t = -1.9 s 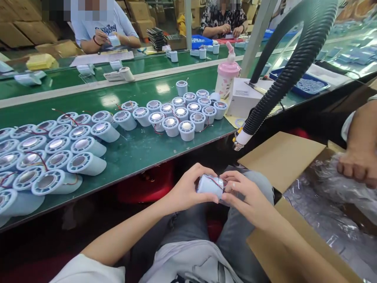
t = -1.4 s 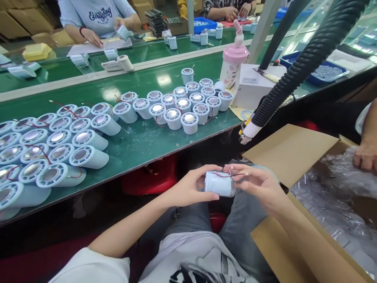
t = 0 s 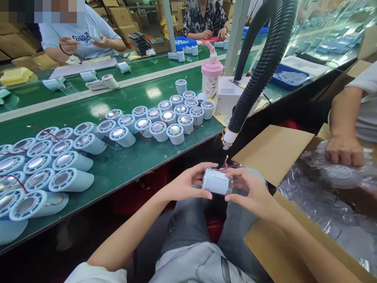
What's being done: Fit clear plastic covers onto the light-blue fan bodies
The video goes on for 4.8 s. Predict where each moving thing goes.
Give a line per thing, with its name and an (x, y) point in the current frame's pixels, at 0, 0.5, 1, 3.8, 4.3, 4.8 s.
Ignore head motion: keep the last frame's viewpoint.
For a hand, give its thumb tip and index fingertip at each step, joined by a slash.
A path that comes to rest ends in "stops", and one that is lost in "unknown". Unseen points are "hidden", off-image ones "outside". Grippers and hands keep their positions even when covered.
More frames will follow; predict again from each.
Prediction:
light-blue fan body: (216, 182) (215, 195) (216, 197) hidden hidden hidden
clear plastic cover: (224, 184) (222, 196) (221, 198) hidden hidden hidden
light-blue fan body: (122, 136) (122, 136) (122, 136) (122, 136) (143, 154) (167, 174)
left hand: (214, 199)/(218, 166) (212, 220)/(221, 178) (213, 221)/(220, 180) (124, 107)/(116, 114) unknown
right hand: (225, 196)/(225, 179) (229, 205)/(225, 186) (229, 188)/(224, 189) unknown

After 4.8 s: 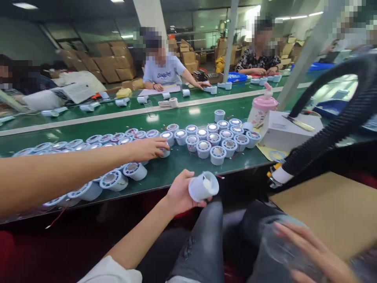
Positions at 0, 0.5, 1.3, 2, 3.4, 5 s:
light-blue fan body: (203, 186) (239, 222) (250, 225) (252, 232) (252, 230) hidden
left hand: (199, 168)/(207, 182) (255, 231)/(252, 220) (252, 242)/(256, 207) (250, 259)/(262, 214) (254, 248)/(256, 212) (210, 110)/(201, 111)

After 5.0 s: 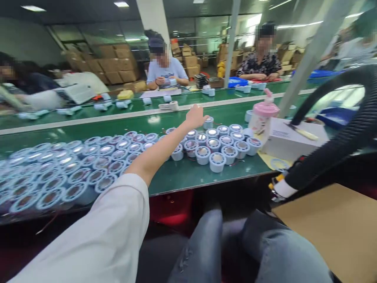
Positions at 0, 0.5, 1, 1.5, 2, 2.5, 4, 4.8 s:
light-blue fan body: (177, 152) (176, 154) (201, 200) (243, 234) (254, 235) (253, 242) (258, 248) (254, 248)
clear plastic cover: hidden hidden (284, 272) (268, 251) (267, 242) (264, 248) (266, 253) (261, 252)
left hand: (211, 116)/(202, 116) (182, 156)/(181, 149) (197, 178)/(206, 192) (255, 237)/(253, 231) (258, 262)/(260, 221) (252, 274)/(261, 221) (255, 273)/(266, 232) (247, 272)/(257, 220)

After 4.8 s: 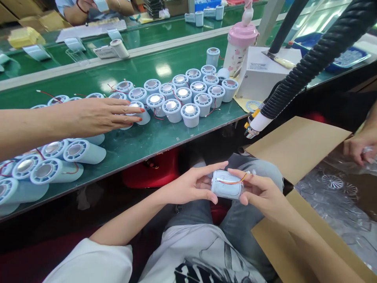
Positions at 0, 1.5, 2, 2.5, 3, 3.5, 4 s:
light-blue fan body: (139, 114) (139, 114) (121, 118) (178, 166) (202, 174) (204, 171) (216, 181)
clear plastic cover: hidden hidden hidden (233, 192) (248, 173) (236, 180) (238, 183)
left hand: (221, 204)/(228, 163) (162, 43)/(162, 50) (149, 115)/(127, 115) (168, 148)/(183, 162) (209, 158)/(215, 175) (210, 159)/(216, 174) (225, 181)/(228, 176)

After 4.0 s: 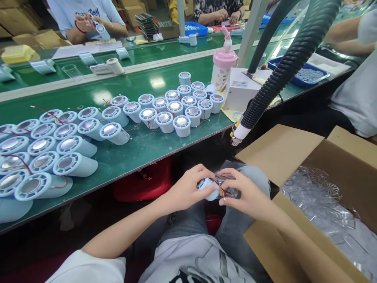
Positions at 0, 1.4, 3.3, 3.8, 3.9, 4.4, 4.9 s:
light-blue fan body: (209, 189) (229, 195) outside outside stops
clear plastic cover: (229, 189) (243, 201) hidden hidden hidden (211, 178) (226, 183)
light-blue fan body: hidden (127, 130) (127, 130) (124, 134) (124, 134) (189, 198) (211, 182)
left hand: (216, 187)/(218, 182) (236, 225)/(238, 179) outside (132, 128)/(127, 127) (128, 128)/(123, 125) (195, 180)/(200, 189) (222, 202)/(218, 171)
right hand: (221, 199)/(223, 200) (248, 212)/(241, 189) unknown

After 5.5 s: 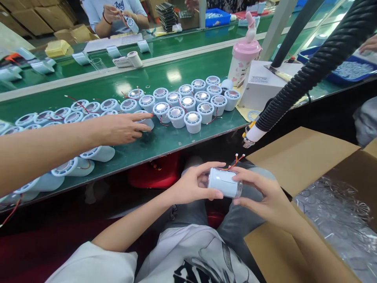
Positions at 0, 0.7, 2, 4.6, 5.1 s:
light-blue fan body: (124, 127) (124, 127) (124, 127) (159, 166) (207, 194)
clear plastic cover: hidden hidden hidden (229, 191) (230, 181)
left hand: (224, 199)/(225, 165) (222, 212)/(233, 171) (225, 209)/(229, 173) (153, 143)/(164, 159) (223, 188)/(224, 190)
right hand: (235, 198)/(231, 181) (239, 196)/(234, 177) (243, 200)/(236, 171) (227, 204)/(214, 183) (227, 188)/(220, 178)

